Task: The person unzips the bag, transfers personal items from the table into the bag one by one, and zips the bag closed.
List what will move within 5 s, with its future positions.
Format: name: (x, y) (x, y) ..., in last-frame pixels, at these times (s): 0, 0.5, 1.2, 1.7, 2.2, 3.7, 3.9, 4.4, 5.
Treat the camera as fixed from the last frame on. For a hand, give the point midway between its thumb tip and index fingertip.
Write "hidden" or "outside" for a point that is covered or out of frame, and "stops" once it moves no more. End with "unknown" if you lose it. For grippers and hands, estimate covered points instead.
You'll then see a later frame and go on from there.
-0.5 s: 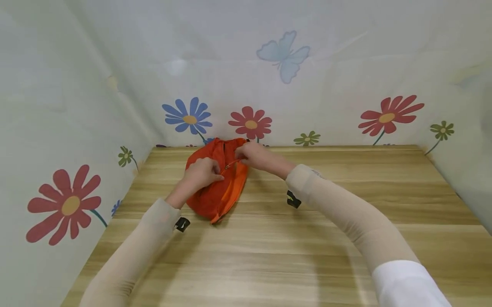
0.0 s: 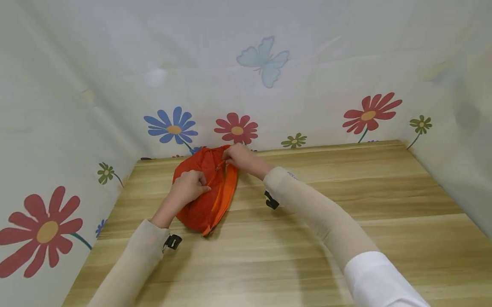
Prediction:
left hand: (203, 188) (203, 189) (203, 192) (202, 193) (204, 192) (199, 155) (199, 156) (199, 157) (193, 162)
right hand: (220, 161) (221, 152) (220, 143) (245, 167) (271, 191) (209, 228) (203, 230) (201, 234) (224, 220)

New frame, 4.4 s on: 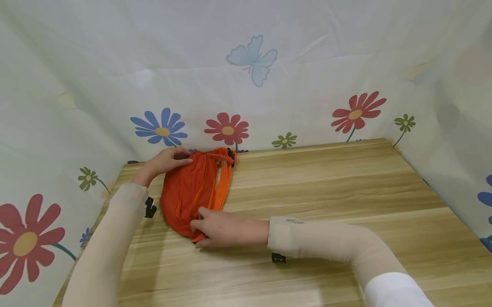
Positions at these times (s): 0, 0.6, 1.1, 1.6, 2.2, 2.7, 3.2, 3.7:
orange waist bag: (193, 194) (196, 192) (197, 193) (218, 200) (219, 200) (237, 202) (266, 200) (271, 196)
left hand: (190, 159) (183, 163) (187, 160) (178, 181) (186, 173) (200, 187) (221, 193) (225, 188)
right hand: (193, 237) (217, 222) (221, 216) (253, 198) (260, 195) (275, 186) (299, 176) (305, 174)

